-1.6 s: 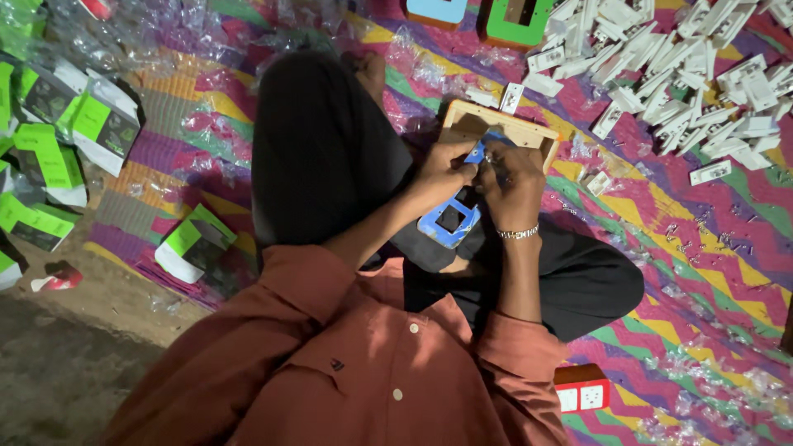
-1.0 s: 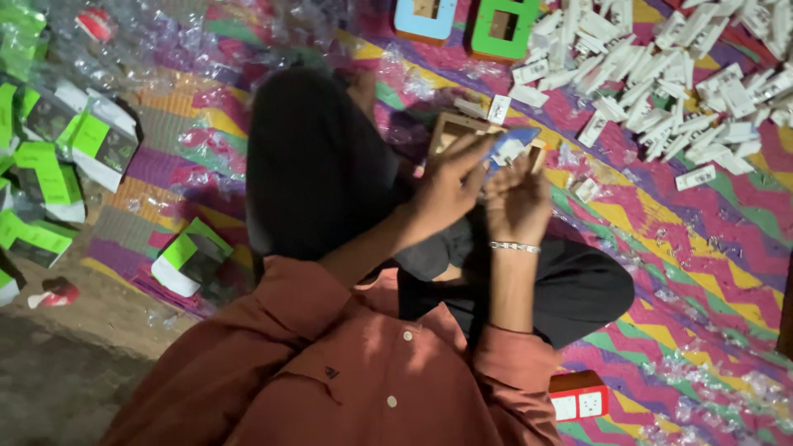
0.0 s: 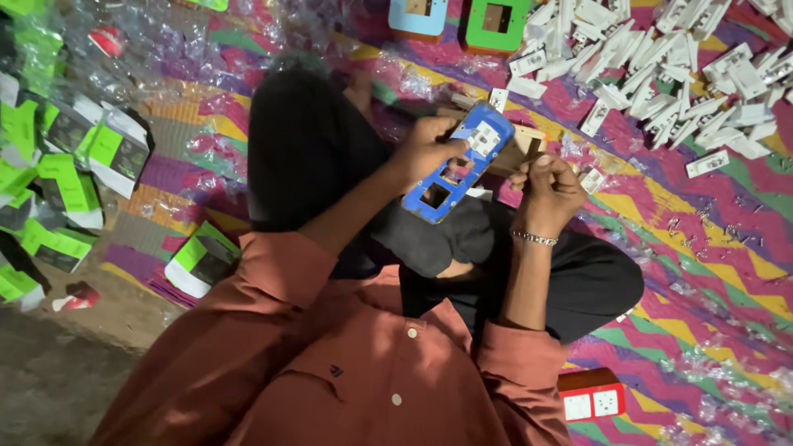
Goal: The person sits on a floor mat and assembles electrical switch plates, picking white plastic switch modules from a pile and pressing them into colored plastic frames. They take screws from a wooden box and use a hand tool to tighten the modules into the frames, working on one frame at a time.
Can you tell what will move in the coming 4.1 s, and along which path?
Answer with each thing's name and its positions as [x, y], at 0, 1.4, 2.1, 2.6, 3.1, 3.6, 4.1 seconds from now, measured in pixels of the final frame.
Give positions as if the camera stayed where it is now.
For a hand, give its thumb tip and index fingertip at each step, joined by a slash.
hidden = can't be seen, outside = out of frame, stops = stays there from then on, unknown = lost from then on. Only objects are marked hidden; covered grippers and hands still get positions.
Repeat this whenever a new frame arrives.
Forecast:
blue switch plate with white socket: [458, 164] [485, 173] [485, 174] [482, 175] stops
left hand: [466, 147]/[472, 140] [500, 155]/[490, 157] [498, 160]/[501, 154] [494, 158]/[506, 142] [493, 159]/[500, 149] [493, 159]/[503, 148] [488, 162]/[494, 154]
right hand: [543, 157]/[537, 159] [504, 146]/[513, 137] [507, 148]/[513, 146] [507, 151]/[513, 148] [505, 149]/[513, 152] [513, 148]/[529, 130] [522, 152]/[527, 131]

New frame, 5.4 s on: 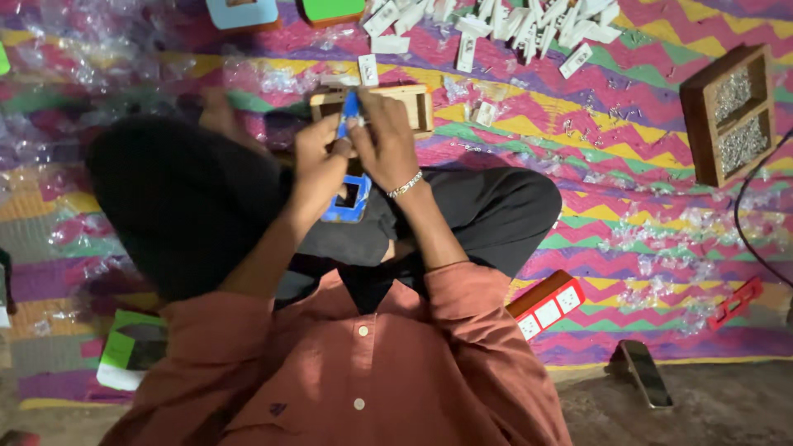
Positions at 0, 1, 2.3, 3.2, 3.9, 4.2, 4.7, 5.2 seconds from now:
blue switch plate with white socket: [347, 161] [349, 159] [374, 74] [410, 93] [396, 77] [410, 84] [404, 96] [376, 90]
left hand: [346, 140]/[360, 121] [343, 139]/[354, 118] [337, 120]/[324, 84] [378, 137]/[367, 78] [375, 129]/[360, 73] [376, 132]/[363, 79] [382, 151]/[364, 85] [364, 153]/[365, 103]
right hand: [358, 122]/[362, 90] [352, 120]/[355, 98] [571, 118]/[578, 113] [521, 120]/[525, 124] [380, 144]/[377, 129] [427, 118]/[423, 106] [404, 128]/[402, 129] [512, 118]/[510, 110]

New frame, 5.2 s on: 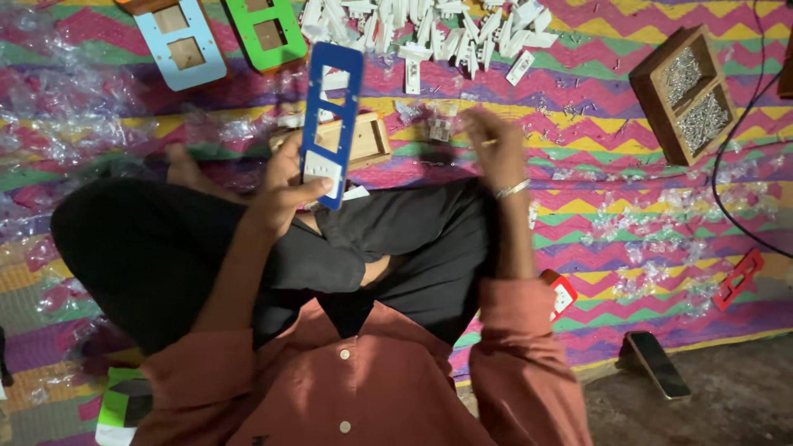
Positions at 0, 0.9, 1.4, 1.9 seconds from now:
blue switch plate with white socket: [330, 124] [279, 91] [296, 91] [313, 98]
left hand: [326, 184]/[323, 138] [290, 148]/[291, 125] [305, 146]/[303, 133] [315, 156]/[319, 125]
right hand: [471, 131]/[469, 123] [536, 99]/[545, 104] [379, 139]/[383, 133] [334, 159]/[333, 140]

